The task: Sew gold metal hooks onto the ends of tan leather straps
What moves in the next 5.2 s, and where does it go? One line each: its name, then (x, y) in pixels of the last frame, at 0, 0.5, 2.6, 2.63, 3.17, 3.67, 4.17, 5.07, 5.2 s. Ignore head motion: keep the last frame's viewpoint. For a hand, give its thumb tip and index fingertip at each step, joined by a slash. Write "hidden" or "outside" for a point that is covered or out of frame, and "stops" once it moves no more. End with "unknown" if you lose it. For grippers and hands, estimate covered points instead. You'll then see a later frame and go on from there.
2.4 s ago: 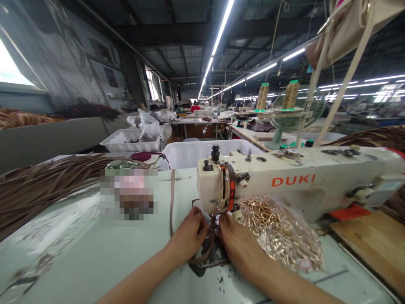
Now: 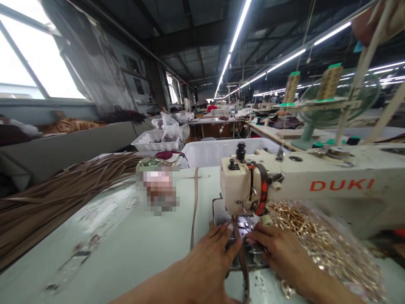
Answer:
tan leather strap with gold hooks: (244, 269) (245, 283) (235, 237) (236, 237) (235, 237) (241, 262) (240, 257) (236, 240) (236, 240)
left hand: outside/(241, 237) outside/(240, 237) (244, 265)/(242, 245) (244, 266)/(242, 245) (244, 268)/(242, 246) (241, 277)/(243, 247) (226, 273)/(242, 248) (241, 269)/(244, 248) (242, 271)/(244, 248)
right hand: (266, 245)/(244, 239) (273, 280)/(259, 287) unknown

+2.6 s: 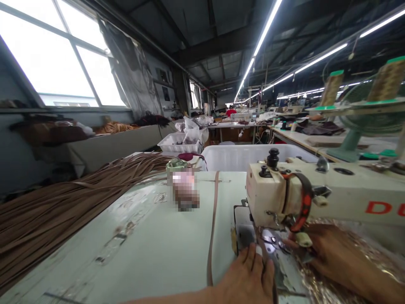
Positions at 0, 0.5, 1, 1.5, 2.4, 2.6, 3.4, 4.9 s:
tan leather strap with gold hooks: (263, 252) (262, 252) (270, 282) (268, 276) (264, 255) stops
left hand: (274, 287)/(271, 263) (274, 290)/(271, 264) (270, 300)/(272, 265) (251, 289)/(270, 266) (271, 291)/(273, 267) (272, 293)/(273, 267) (269, 295)/(273, 267) (249, 291)/(270, 267)

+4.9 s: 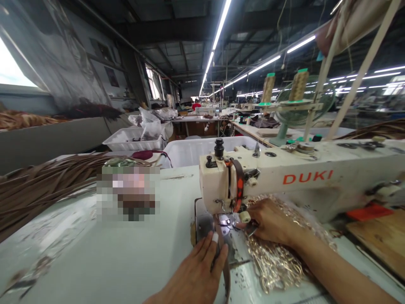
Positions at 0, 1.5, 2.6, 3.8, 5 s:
tan leather strap with gold hooks: (220, 238) (226, 266) (222, 248) (217, 226) (214, 221)
small metal thread snips: (251, 228) (251, 228) (247, 236) stops
left hand: (208, 277)/(227, 248) outside/(226, 249) (238, 302)/(229, 261) (221, 236)/(222, 222) (218, 226)/(220, 222)
right hand: (240, 226)/(249, 227) (241, 226)/(249, 226) (243, 228)/(242, 233) (238, 233)/(241, 235) (238, 234)/(238, 232)

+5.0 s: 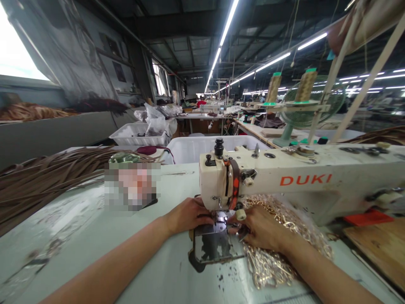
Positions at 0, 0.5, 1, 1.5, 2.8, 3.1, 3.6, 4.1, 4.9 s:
tan leather strap with gold hooks: (212, 217) (185, 193) (184, 195) (198, 254) (222, 265) (223, 273) (223, 270) (224, 268) (221, 262)
left hand: (215, 222)/(217, 219) (202, 231)/(213, 217) (200, 227)/(214, 220) (204, 275)/(216, 228) outside/(220, 237) outside/(220, 241) (206, 276)/(220, 241) (218, 274)/(222, 241) (224, 280)/(219, 239)
right hand: (234, 231)/(235, 229) (233, 231)/(234, 229) (234, 231)/(232, 228) (234, 233)/(236, 231) (232, 232)/(233, 231) (235, 222)/(242, 227) (233, 232)/(232, 232) (231, 231)/(231, 231) (238, 230)/(228, 226)

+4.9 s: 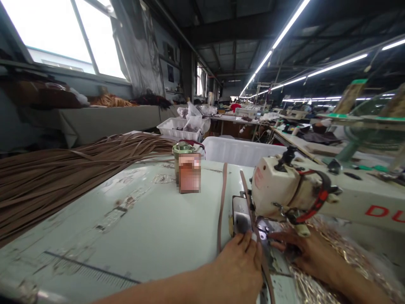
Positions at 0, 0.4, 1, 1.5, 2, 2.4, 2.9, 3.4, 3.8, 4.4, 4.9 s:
tan leather strap with gold hooks: (266, 270) (267, 280) (266, 273) (267, 274) (268, 272) (268, 274) (272, 275) (269, 272) stops
left hand: (269, 289)/(263, 247) outside/(264, 245) (263, 303)/(261, 245) outside/(263, 246) outside/(265, 247) outside/(264, 245) outside/(266, 245) outside/(267, 248) outside/(267, 248) outside/(267, 246) (268, 297)/(269, 248)
right hand: (284, 245)/(270, 236) (279, 247)/(276, 247) (281, 249)/(279, 248) (282, 249)/(279, 250) (281, 250)/(277, 248) (281, 250)/(275, 248) (281, 248)/(274, 248) (279, 246)/(279, 251) (279, 247)/(282, 254) (282, 248)/(277, 249) (280, 253)/(274, 248)

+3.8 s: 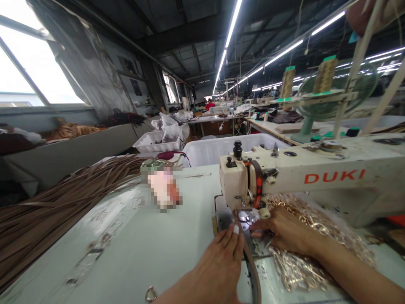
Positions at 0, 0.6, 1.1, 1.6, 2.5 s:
tan leather strap with gold hooks: (249, 260) (249, 259) (248, 259) (250, 262) (240, 227)
left hand: outside/(246, 238) outside/(246, 236) (249, 285)/(247, 237) (247, 283)/(246, 240) (238, 227)/(244, 232)
right hand: (255, 233)/(261, 238) (258, 233)/(257, 235) (258, 238)/(253, 235) (261, 238)/(251, 235) (257, 235)/(255, 234)

